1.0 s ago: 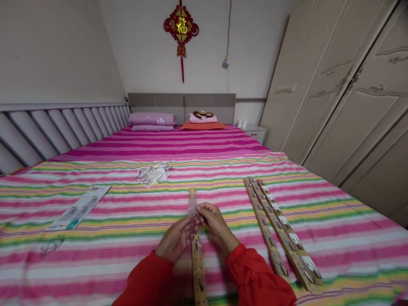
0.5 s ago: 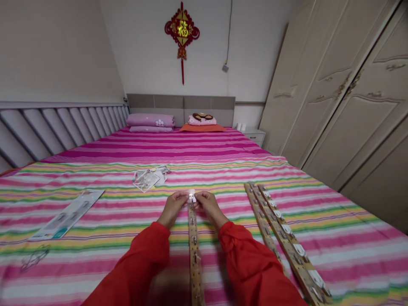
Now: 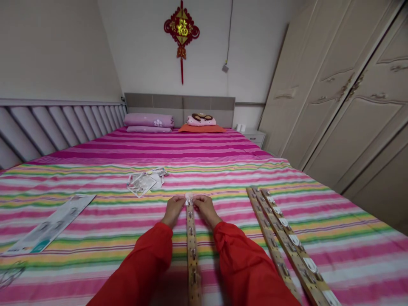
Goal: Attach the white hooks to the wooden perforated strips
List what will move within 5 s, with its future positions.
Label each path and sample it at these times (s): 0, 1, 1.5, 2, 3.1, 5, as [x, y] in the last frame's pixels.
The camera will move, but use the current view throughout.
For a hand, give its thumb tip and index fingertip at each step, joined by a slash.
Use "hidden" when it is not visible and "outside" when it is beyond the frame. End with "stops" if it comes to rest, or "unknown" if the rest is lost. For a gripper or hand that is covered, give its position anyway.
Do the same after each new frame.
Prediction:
perforated wooden strip: [193, 251] [193, 251] [193, 251] [193, 251] [193, 251] [192, 262]
left hand: [188, 198]/[186, 201] [188, 203]/[187, 198] [192, 205]/[193, 202] [185, 205]/[186, 198] outside/[157, 285] outside

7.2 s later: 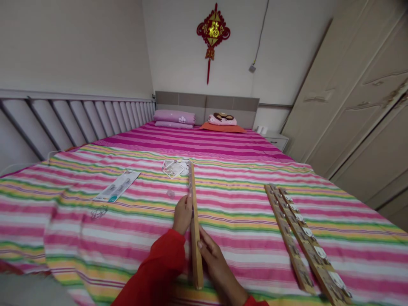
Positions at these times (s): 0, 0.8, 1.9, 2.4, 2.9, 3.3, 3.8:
perforated wooden strip: [195, 221] [199, 226] [212, 230] [206, 233] [202, 220] [202, 220] [203, 224]
left hand: [189, 194]/[191, 204] [188, 179]/[190, 186] unknown
right hand: [198, 241]/[195, 224] [207, 252]/[203, 234] [227, 268]/[218, 248] [220, 272]/[210, 248] [274, 271]/[265, 270] [320, 281]/[307, 283] [294, 271]/[293, 266]

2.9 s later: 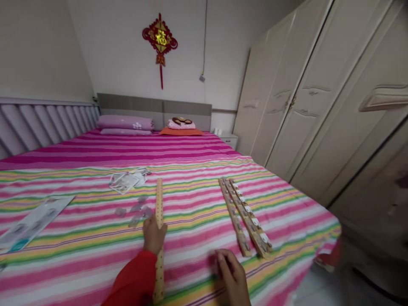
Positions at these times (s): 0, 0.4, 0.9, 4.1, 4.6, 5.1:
perforated wooden strip: [233, 212] [233, 212] [230, 215] [144, 235] [150, 230] [169, 223]
left hand: [164, 223]/[163, 220] [164, 222]/[161, 218] [165, 221]/[158, 218] [112, 189]/[122, 192] [119, 189]/[126, 193] [157, 214]/[159, 205]
right hand: [219, 254]/[215, 257] [255, 246]/[248, 253] [238, 247]/[238, 243] [158, 270]/[154, 258] [166, 267]/[160, 256] [178, 253]/[173, 247]

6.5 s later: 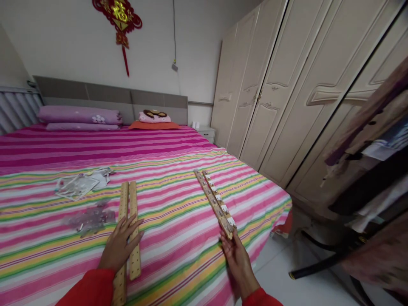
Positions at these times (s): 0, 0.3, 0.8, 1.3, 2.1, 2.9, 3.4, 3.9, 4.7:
perforated wooden strip: [212, 201] [209, 209] [198, 214] [136, 206] [152, 214] [116, 228] [115, 227] [110, 231] [107, 244]
left hand: [140, 231]/[143, 219] [140, 231]/[143, 220] [141, 233]/[143, 221] [105, 234]/[116, 224] unknown
right hand: [233, 228]/[228, 228] [220, 239]/[217, 237] [203, 253]/[204, 249] [136, 242]/[136, 236] [154, 266]/[150, 255] [101, 296]/[103, 285] [101, 289]/[103, 279] [102, 293]/[103, 281] outside/[101, 302]

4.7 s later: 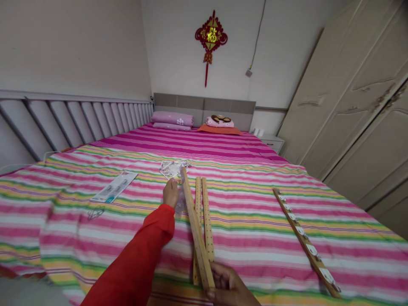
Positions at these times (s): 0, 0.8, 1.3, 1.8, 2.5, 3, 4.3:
perforated wooden strip: [195, 223] [202, 230] [220, 220] [215, 218] stops
narrow perforated wooden strip: [302, 234] [302, 234] [302, 234] [302, 234] [302, 234] [304, 234] [195, 203]
left hand: [174, 179]/[179, 180] [168, 177]/[174, 181] [212, 225]/[211, 213] [220, 232]/[212, 212] [215, 232]/[209, 212] [218, 234]/[210, 213] [195, 205]/[197, 201]
right hand: [207, 300]/[196, 269] outside/[209, 286] [228, 274]/[220, 259] [225, 264]/[219, 257] [307, 278]/[285, 278] [331, 280]/[329, 281] [202, 225]/[199, 216]

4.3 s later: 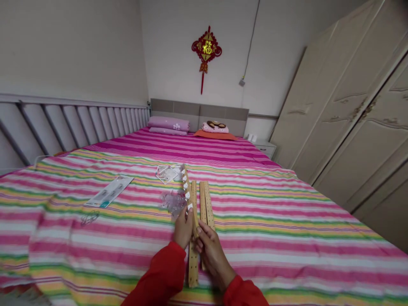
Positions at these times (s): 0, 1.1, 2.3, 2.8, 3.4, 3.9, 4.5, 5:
narrow perforated wooden strip: [191, 207] [190, 212] [195, 223] [194, 224] [196, 229] [212, 226] [226, 223] [221, 223]
left hand: [191, 208]/[193, 204] [183, 188]/[184, 190] [180, 186]/[183, 191] [182, 185]/[183, 194] [176, 181]/[177, 191] [179, 192]/[181, 198] [188, 221]/[190, 212] [177, 221]/[175, 209]
right hand: [197, 227]/[195, 219] [198, 235]/[195, 226] [209, 260]/[201, 246] [209, 265]/[202, 250] [219, 275]/[212, 259] [234, 270]/[224, 255] [238, 257]/[233, 251] [230, 253]/[225, 244]

